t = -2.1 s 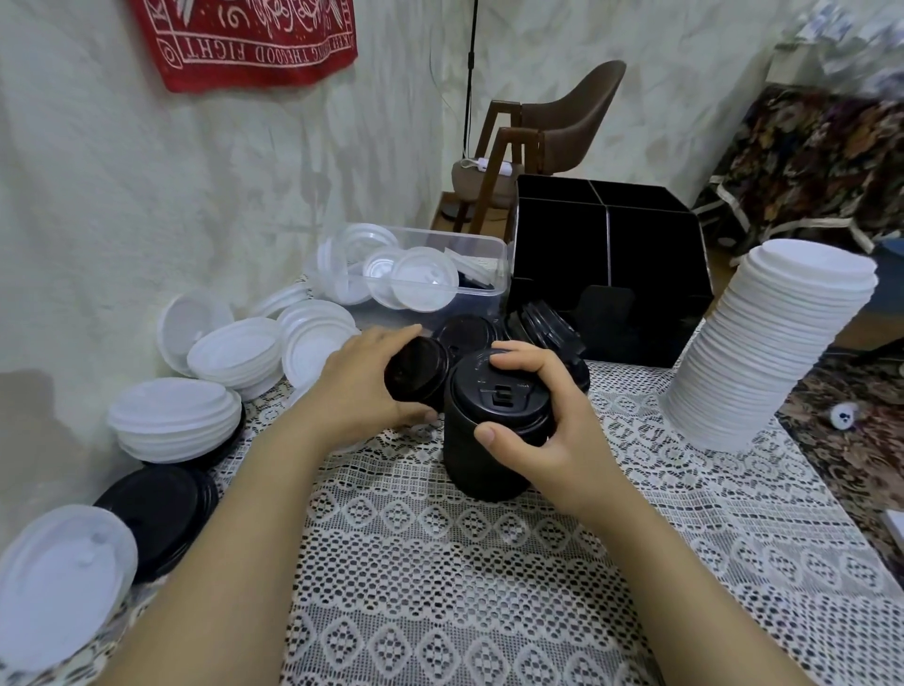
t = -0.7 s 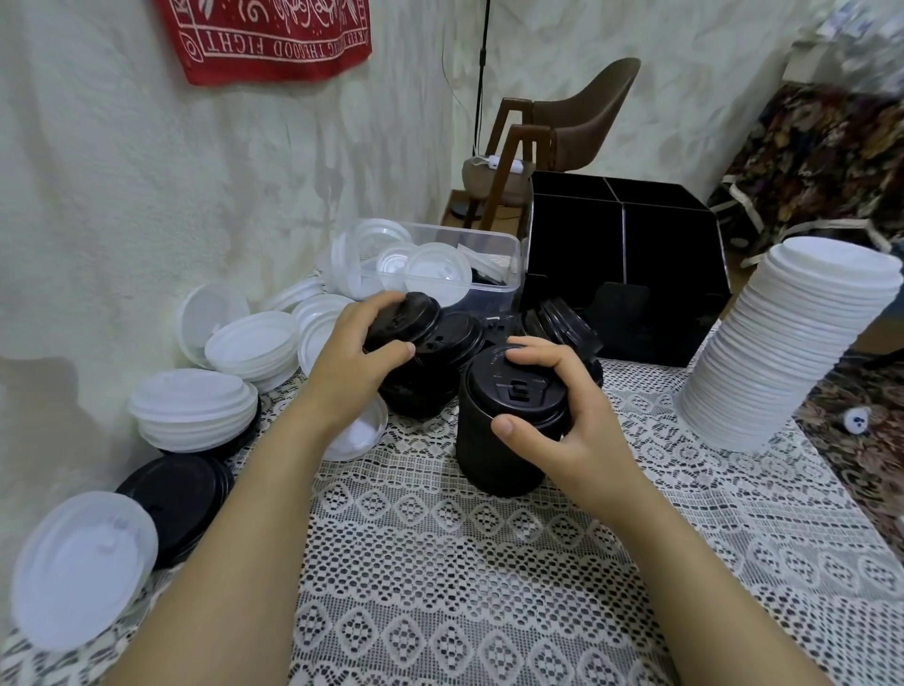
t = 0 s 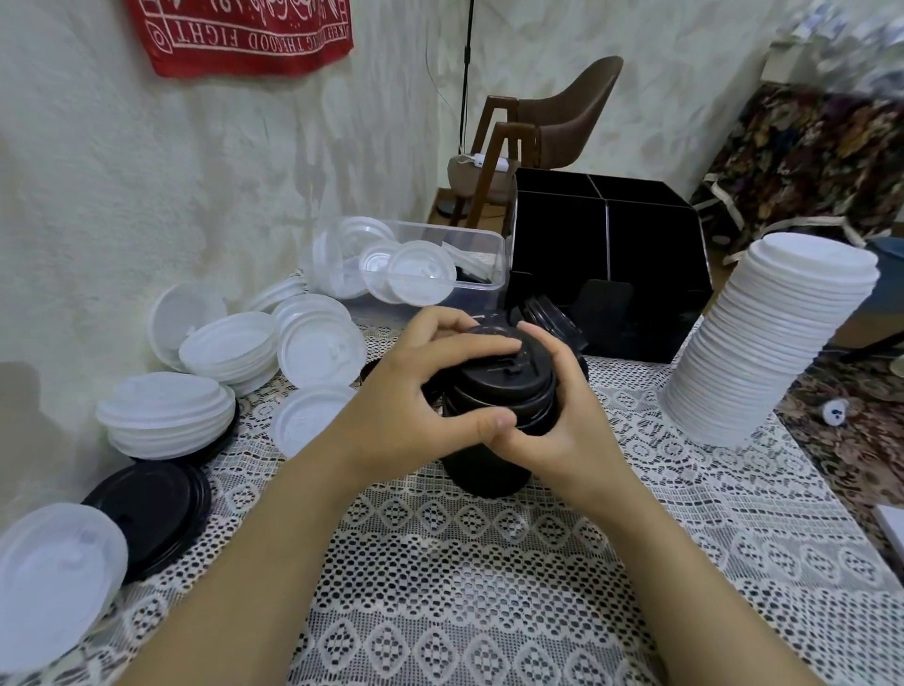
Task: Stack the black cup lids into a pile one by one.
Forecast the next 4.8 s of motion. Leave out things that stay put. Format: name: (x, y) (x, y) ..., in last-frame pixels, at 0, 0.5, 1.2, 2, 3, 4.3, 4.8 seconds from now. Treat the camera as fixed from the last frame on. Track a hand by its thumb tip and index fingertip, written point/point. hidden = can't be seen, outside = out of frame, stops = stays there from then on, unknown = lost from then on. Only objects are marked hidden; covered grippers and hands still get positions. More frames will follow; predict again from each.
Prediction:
black cup lid: (432, 335) (432, 335) (432, 335) (459, 333) (459, 339) (488, 347) (499, 363)
left hand: (514, 420)/(526, 347) (510, 433)/(542, 368) (424, 390)/(408, 311) (464, 366)/(449, 338) (462, 381)/(485, 307) (503, 405)/(524, 330) (513, 416)/(543, 354)
right hand: (476, 429)/(507, 328) (476, 456)/(506, 319) (477, 418)/(483, 351) (476, 417)/(482, 353) (477, 412)/(482, 351) (469, 421)/(506, 329) (478, 446)/(506, 325)

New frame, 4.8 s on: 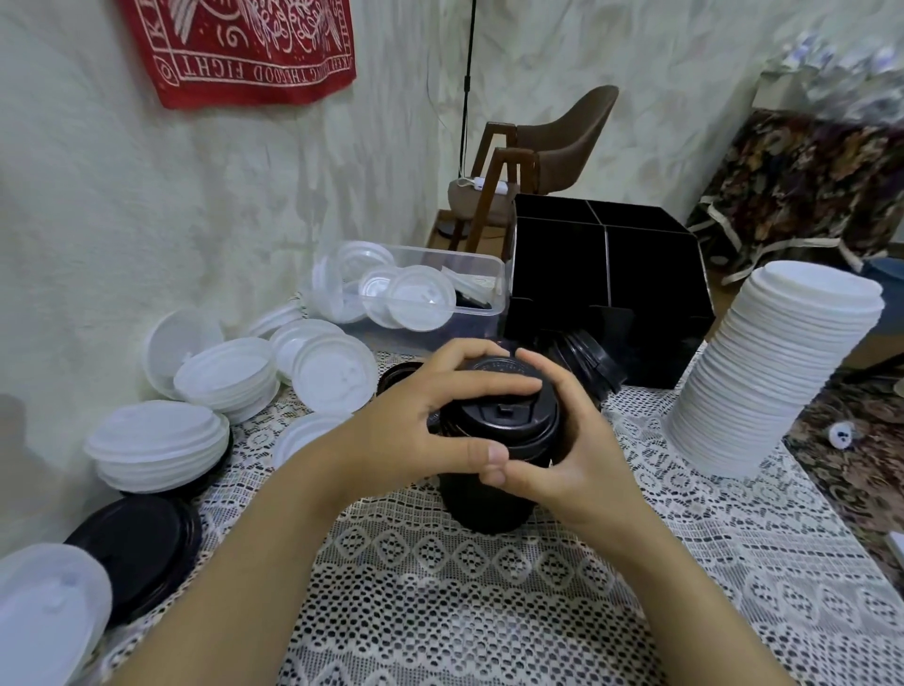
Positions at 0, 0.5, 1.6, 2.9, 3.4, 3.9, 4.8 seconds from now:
black cup lid: (400, 378) (400, 378) (405, 386) (408, 388) (444, 340) (499, 392) (503, 401)
left hand: (514, 452)/(545, 387) (488, 458)/(519, 357) (391, 354)/(395, 322) (429, 429)/(417, 351) (477, 372)/(461, 306) (530, 447)/(537, 354) (494, 399)/(506, 329)
right hand: (479, 483)/(507, 354) (458, 480)/(482, 365) (467, 466)/(484, 375) (467, 466)/(486, 377) (464, 467)/(489, 373) (472, 468)/(521, 342) (457, 474)/(493, 360)

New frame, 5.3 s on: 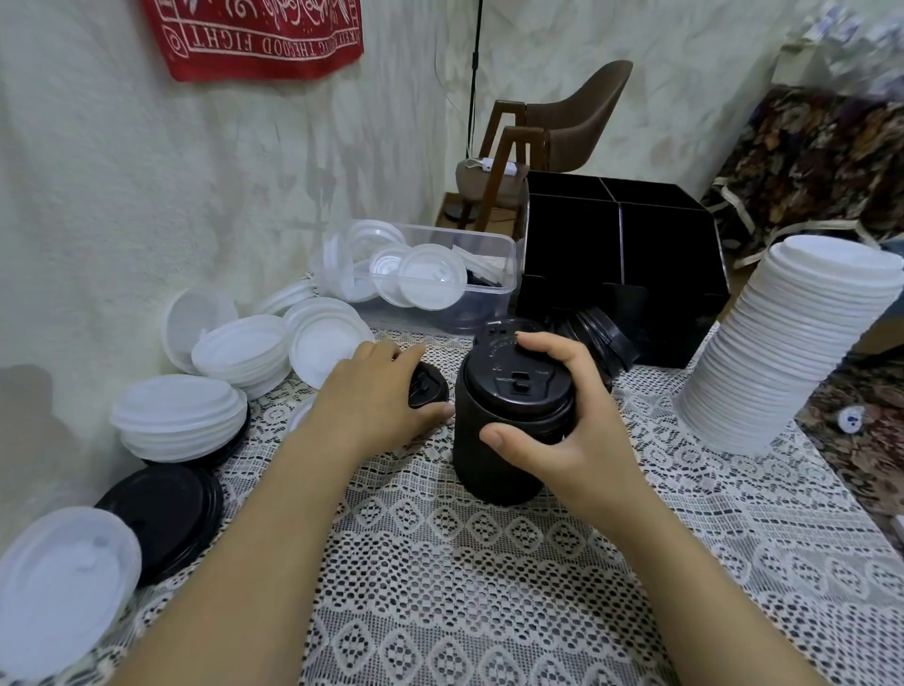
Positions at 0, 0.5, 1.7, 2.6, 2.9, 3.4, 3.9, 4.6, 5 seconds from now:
black cup lid: (422, 386) (421, 388) (519, 364) stops
left hand: (450, 399)/(423, 334) (445, 424)/(428, 337) (537, 418)/(547, 328) (548, 419)/(554, 342) (547, 426)/(542, 320) (542, 434)/(533, 335) stops
right hand: (480, 440)/(511, 348) (481, 442)/(512, 350) (474, 438)/(530, 322) (549, 379)/(529, 324) (544, 383)/(525, 325) (569, 365)/(546, 317) (588, 349)/(601, 328) (570, 355)/(620, 303) (582, 339)/(628, 290)

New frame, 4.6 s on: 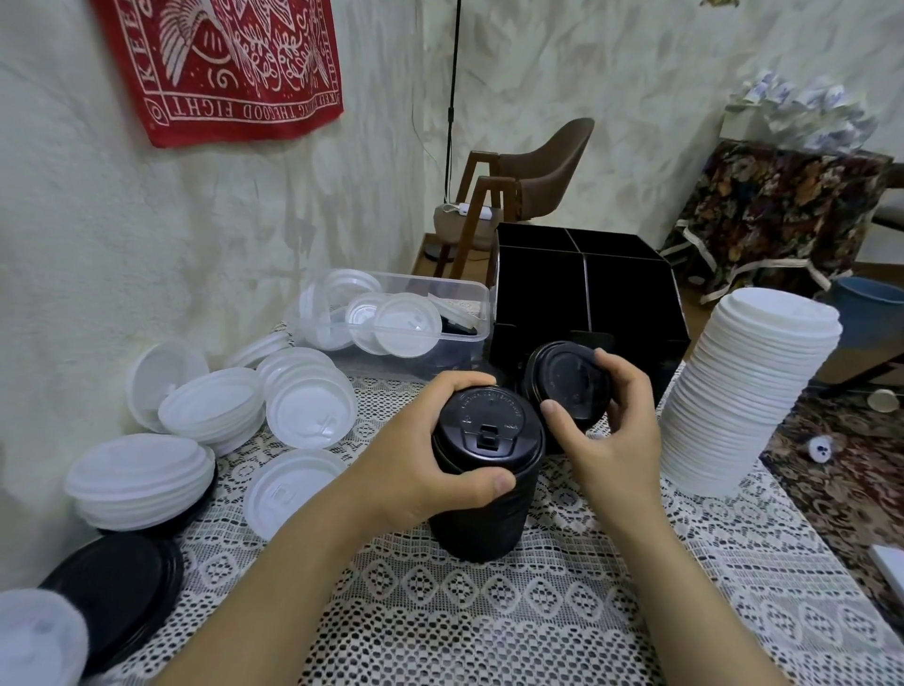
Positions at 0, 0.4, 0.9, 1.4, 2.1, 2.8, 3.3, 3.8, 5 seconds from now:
black cup lid: (571, 383) (586, 389) (515, 415) (519, 412) (492, 423) (492, 424) (492, 423) (492, 423) hidden
black cup lid: hidden hidden hidden hidden hidden hidden (562, 397) (560, 421) (496, 412)
left hand: (512, 485)/(501, 389) (513, 484)/(503, 388) (514, 477)/(505, 385) (513, 481)/(504, 384) (490, 518)/(477, 362) (527, 479)/(508, 359) (524, 476)/(508, 368) (524, 479)/(509, 368) (509, 491)/(488, 356)
right hand: (541, 404)/(586, 353) (550, 392)/(592, 342) (485, 438)/(498, 365) (506, 448)/(501, 367) (446, 475)/(480, 385) (476, 499)/(474, 389) (540, 405)/(571, 355) (517, 439)/(534, 382) (467, 441)/(475, 377)

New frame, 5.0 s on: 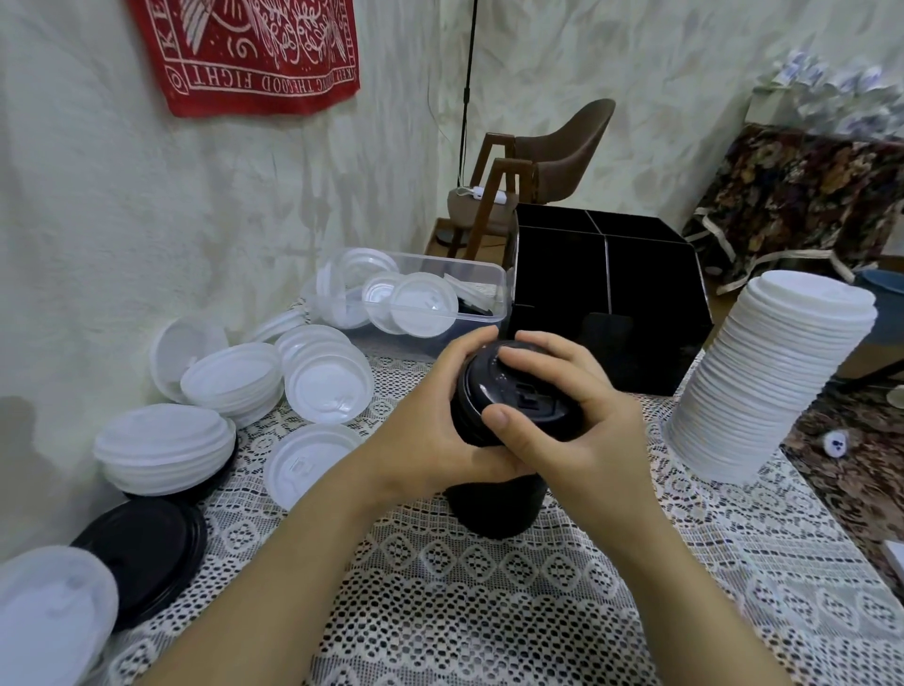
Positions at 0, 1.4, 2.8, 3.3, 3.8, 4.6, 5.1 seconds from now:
black cup lid: hidden (579, 416) (594, 402) (606, 355) (519, 386) (519, 394) (519, 394)
left hand: (529, 468)/(509, 334) (546, 450)/(531, 351) (545, 451)/(532, 356) (544, 452)/(525, 349) (534, 460)/(504, 332) (567, 437)/(533, 335) (549, 439)/(539, 356)
right hand: (491, 415)/(499, 353) (611, 371)/(590, 335) (547, 410)/(610, 355) (588, 379)/(609, 313) (507, 428)/(504, 356) (541, 429)/(498, 371) (602, 387)/(618, 339)

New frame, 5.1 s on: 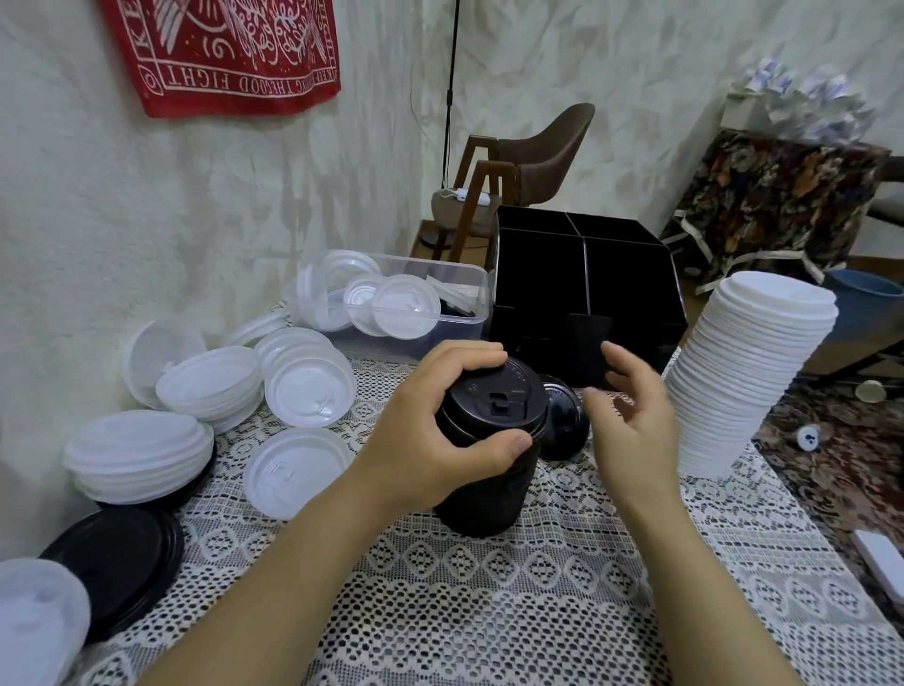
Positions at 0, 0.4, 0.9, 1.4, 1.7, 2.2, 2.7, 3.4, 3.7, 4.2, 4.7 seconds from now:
black cup lid: (561, 417) (558, 417) (596, 364) (498, 383) (496, 388) (500, 396) (496, 392) (496, 392) (496, 392) (496, 392) hidden
black cup lid: hidden hidden (561, 404) (561, 404) (561, 404) (561, 404) (561, 404) (561, 408) (574, 387) (563, 341) (492, 358)
left hand: (527, 437)/(517, 356) (527, 437)/(515, 357) (532, 447)/(512, 353) (521, 465)/(468, 316) (524, 488)/(479, 315) (511, 398)/(527, 353) (512, 406)/(519, 378) (510, 403)/(519, 376) (513, 403)/(520, 373) (531, 438)/(491, 337) (529, 441)/(478, 322)
right hand: (581, 386)/(596, 338) (522, 440)/(557, 368) (565, 381)/(594, 331) (485, 424)/(485, 354) (480, 430)/(479, 363) (478, 439)/(502, 359) (544, 410)/(577, 346) (529, 412)/(540, 402) (564, 391)/(575, 374) (577, 370)/(564, 331) (511, 406)/(485, 362)

